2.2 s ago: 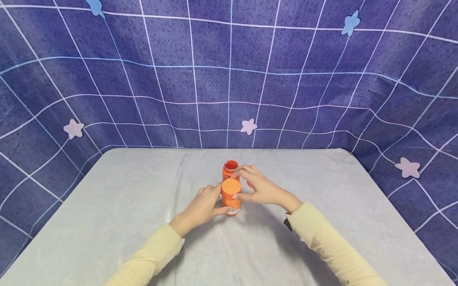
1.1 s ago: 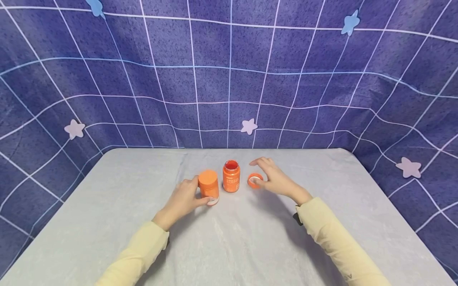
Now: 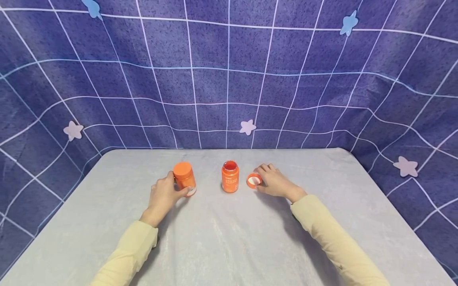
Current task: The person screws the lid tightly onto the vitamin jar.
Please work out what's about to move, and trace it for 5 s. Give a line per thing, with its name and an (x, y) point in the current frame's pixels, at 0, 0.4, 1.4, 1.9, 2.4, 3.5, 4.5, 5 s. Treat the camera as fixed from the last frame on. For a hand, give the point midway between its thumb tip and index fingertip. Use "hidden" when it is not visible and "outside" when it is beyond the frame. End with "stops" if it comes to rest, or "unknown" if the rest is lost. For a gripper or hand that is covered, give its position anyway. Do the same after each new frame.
left hand: (178, 185) (178, 178) (198, 173) (212, 177) (217, 179) (223, 179) (223, 182) (224, 186)

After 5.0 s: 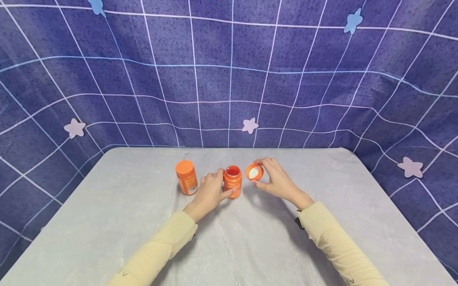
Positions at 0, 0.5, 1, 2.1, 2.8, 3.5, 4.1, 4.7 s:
orange vitamin jar: (233, 182) (235, 187) (236, 190) (237, 192) stops
orange lid with white liner: (254, 172) (253, 172) (252, 174) (253, 175) (250, 175) (243, 176) (239, 179) (239, 179)
left hand: (226, 183) (227, 188) (229, 190) stops
right hand: (249, 173) (247, 173) (247, 175) (248, 177) (245, 175) (237, 176) (235, 180) (233, 182)

